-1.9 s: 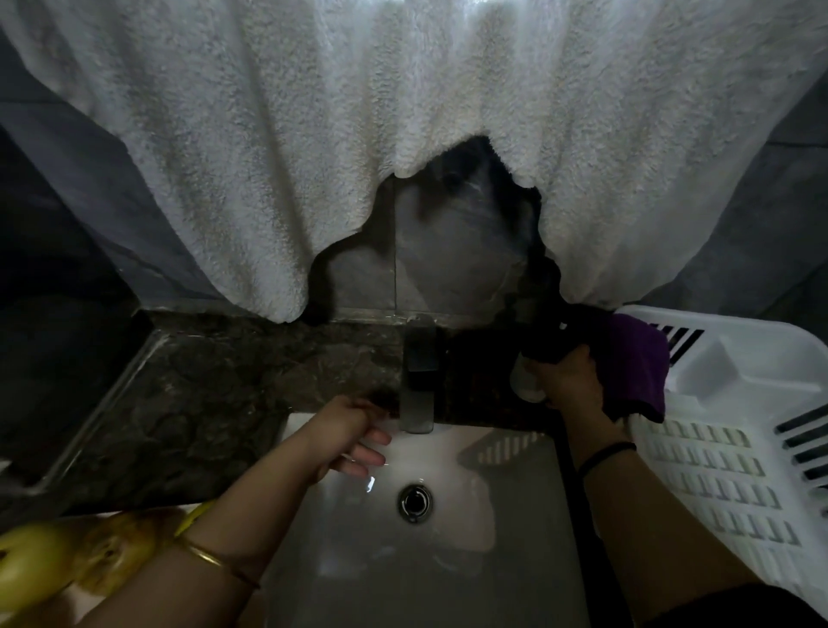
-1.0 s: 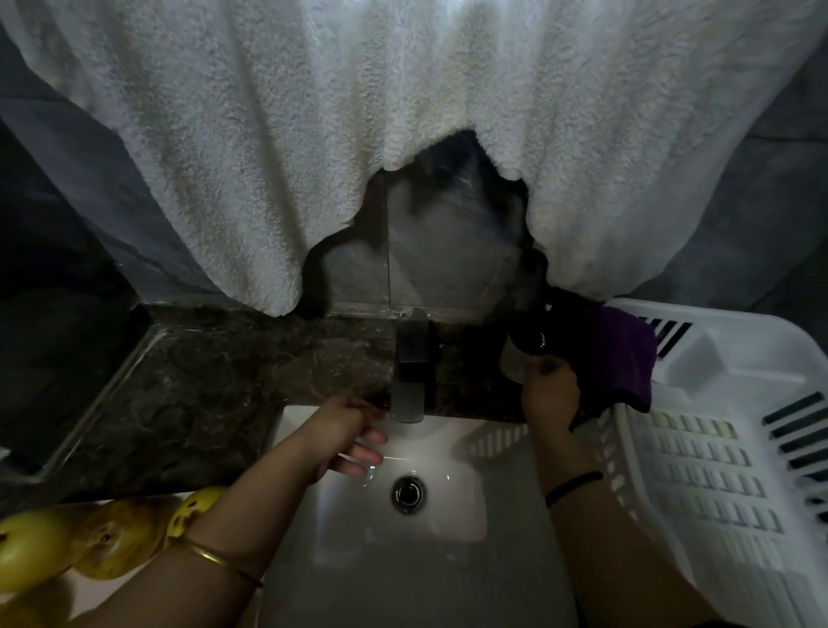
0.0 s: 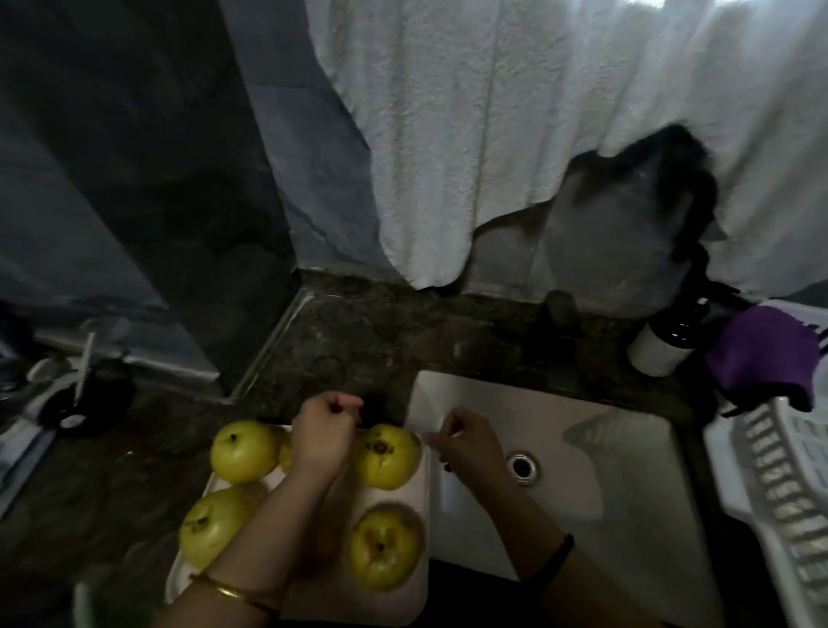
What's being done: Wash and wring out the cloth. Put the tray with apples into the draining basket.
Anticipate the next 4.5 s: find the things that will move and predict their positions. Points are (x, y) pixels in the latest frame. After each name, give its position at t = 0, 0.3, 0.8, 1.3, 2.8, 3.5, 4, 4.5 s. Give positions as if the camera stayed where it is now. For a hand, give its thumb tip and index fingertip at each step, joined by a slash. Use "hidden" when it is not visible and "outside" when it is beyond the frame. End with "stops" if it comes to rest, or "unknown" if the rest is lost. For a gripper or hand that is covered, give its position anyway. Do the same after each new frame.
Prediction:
pink tray with apples: (317, 518) (317, 518) (306, 518) (308, 514) (328, 496) (420, 400) (561, 374) (665, 410)
left hand: (350, 409)/(366, 402) (245, 445)/(254, 436) (196, 500)/(198, 506) (223, 490)/(204, 517) (234, 508)/(242, 501) (302, 373)/(306, 378) (431, 329)/(420, 339) (521, 335)/(508, 346)
right hand: (425, 437)/(443, 445) (407, 440)/(395, 454) (416, 497)/(429, 514) (419, 499)/(425, 522) (427, 445)/(436, 481) (541, 376)/(538, 409) (694, 371)/(678, 383) outside/(798, 437)

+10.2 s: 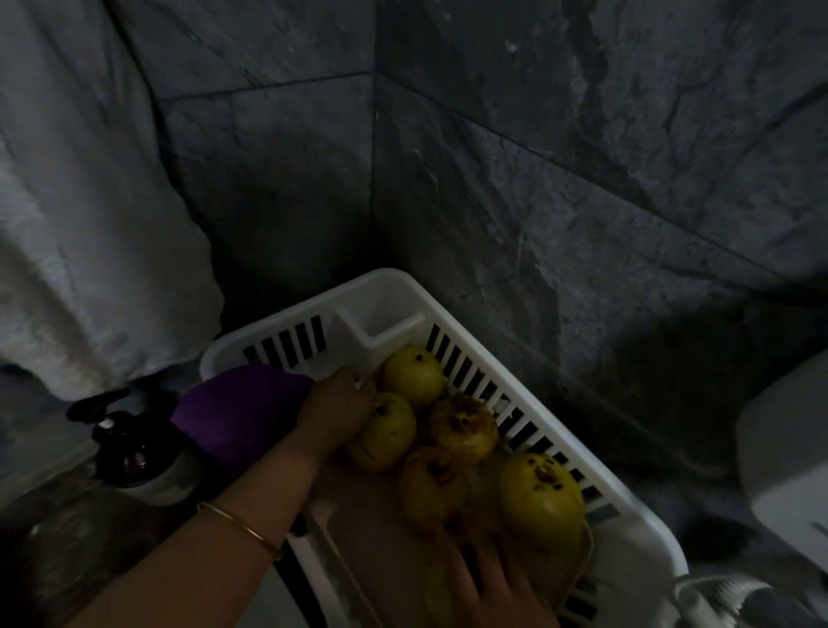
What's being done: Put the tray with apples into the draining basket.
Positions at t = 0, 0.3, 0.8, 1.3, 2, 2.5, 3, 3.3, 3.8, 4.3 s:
purple cloth: (241, 410) (236, 410) (295, 420) (277, 384) (244, 396) (262, 392) (271, 392) (269, 402) (159, 479) outside
pink tray with apples: hidden (434, 501) (436, 501) (430, 495) (427, 475) (431, 475) (430, 479) (445, 493) stops

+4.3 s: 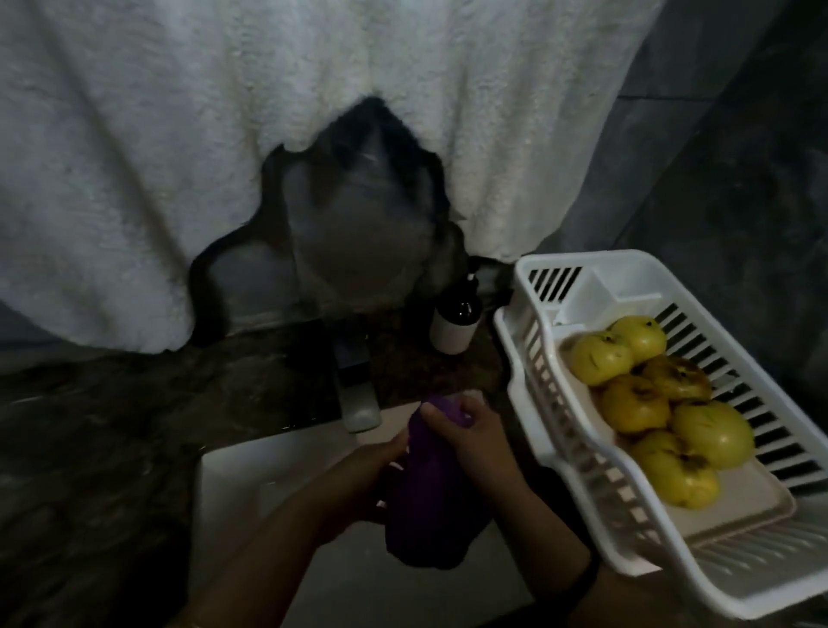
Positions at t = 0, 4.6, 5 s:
purple cloth: (433, 489) (359, 500) (361, 468)
left hand: (415, 431)/(427, 464) (312, 423)/(361, 441) (319, 448)/(345, 489)
right hand: (417, 409)/(435, 424) (359, 434)/(347, 444) unknown

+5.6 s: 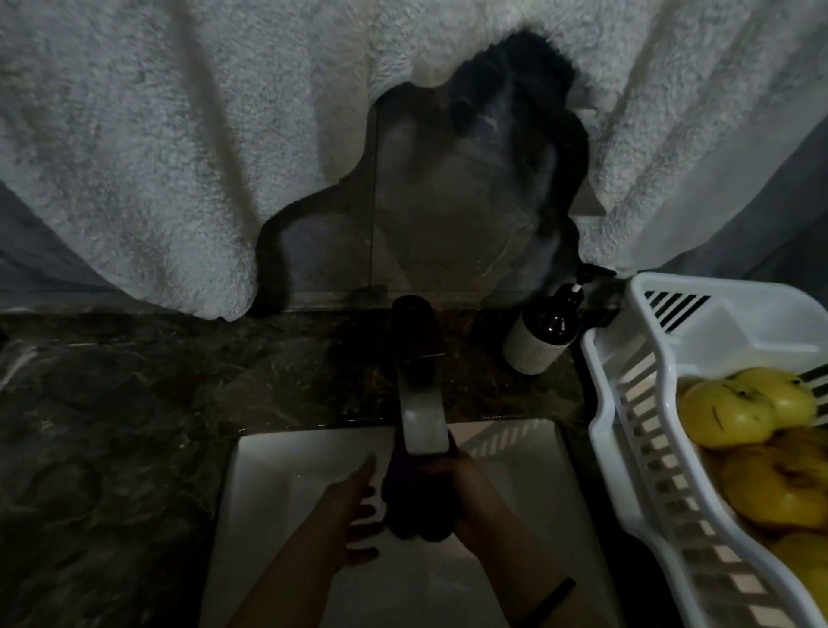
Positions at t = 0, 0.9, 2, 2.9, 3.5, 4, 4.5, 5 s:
purple cloth: (419, 489) (389, 501) (411, 491) (358, 448) (336, 504) (357, 486) (319, 438) (356, 409)
left hand: (386, 462)/(386, 501) (362, 416)/(404, 459) (406, 442)/(423, 465) (363, 407)/(366, 426) (331, 436)/(370, 464) (377, 500)/(339, 450) (345, 430)/(360, 411) (419, 418)/(431, 403)
right hand: (413, 472)/(399, 461) (399, 470)/(398, 452) (434, 452)/(426, 448) (428, 411)/(441, 428) (329, 387)/(306, 427) (329, 433)/(335, 438) (337, 361)/(311, 356) (310, 288)/(317, 323)

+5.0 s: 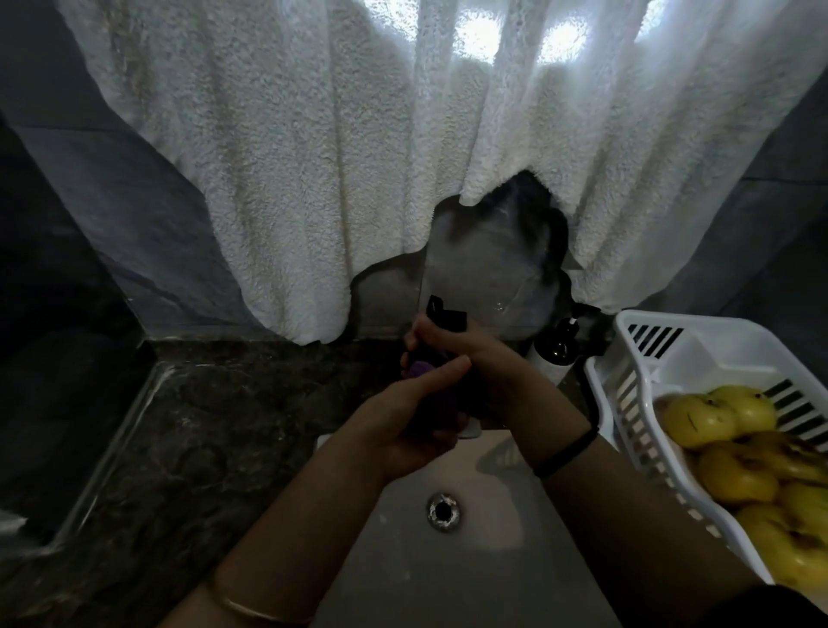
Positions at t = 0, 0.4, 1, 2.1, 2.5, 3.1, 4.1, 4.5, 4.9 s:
purple cloth: (436, 375) (434, 413) (430, 385) (425, 424) (419, 392) (446, 369) (416, 402) (418, 381) (429, 370)
left hand: (472, 373)/(475, 378) (459, 441)/(451, 449) (450, 399)/(418, 379) (438, 431)/(428, 413) (437, 406)/(407, 388) (452, 338)/(491, 337) (451, 420)/(430, 402) (405, 346)/(422, 350) (404, 305)/(426, 323)
right hand: (413, 311)/(413, 331) (403, 341)/(418, 364) (413, 325)/(405, 359) (402, 362)/(410, 373) (403, 333)/(399, 360) (470, 303)/(417, 286) (402, 352)/(401, 374) (445, 351)/(438, 343) (466, 354)/(455, 366)

